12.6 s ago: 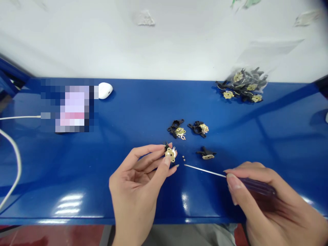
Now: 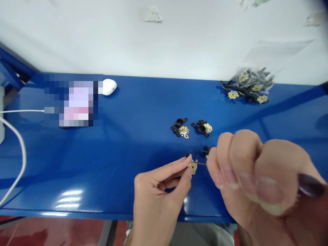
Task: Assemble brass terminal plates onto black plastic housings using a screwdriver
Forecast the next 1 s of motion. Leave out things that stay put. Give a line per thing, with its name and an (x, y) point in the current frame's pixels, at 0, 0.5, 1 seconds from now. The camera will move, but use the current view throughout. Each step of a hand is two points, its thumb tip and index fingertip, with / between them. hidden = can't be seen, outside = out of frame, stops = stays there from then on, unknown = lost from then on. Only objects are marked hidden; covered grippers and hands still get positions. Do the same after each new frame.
black plastic housing with brass terminal plate: (192, 165) (191, 166) (205, 181)
screwdriver with dark purple handle: (246, 174) (215, 170) (248, 210)
left hand: (196, 168)/(195, 157) (197, 168)/(196, 158) (209, 182)/(208, 171)

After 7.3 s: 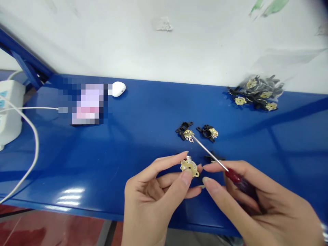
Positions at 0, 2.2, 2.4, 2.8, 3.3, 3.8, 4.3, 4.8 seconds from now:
black plastic housing with brass terminal plate: (189, 167) (203, 177) (209, 186) (211, 188) (214, 195) (213, 194) (210, 191) (210, 185)
screwdriver with dark purple handle: hidden (282, 196) (276, 194) (263, 190) (271, 194) (264, 192) (252, 187) (249, 184)
left hand: (194, 167)/(186, 154) (215, 180)/(204, 173) (219, 188)/(209, 181) (221, 187)/(211, 178) (225, 199)/(212, 182) (227, 196)/(212, 183) (222, 194)/(209, 185) (219, 189)/(207, 181)

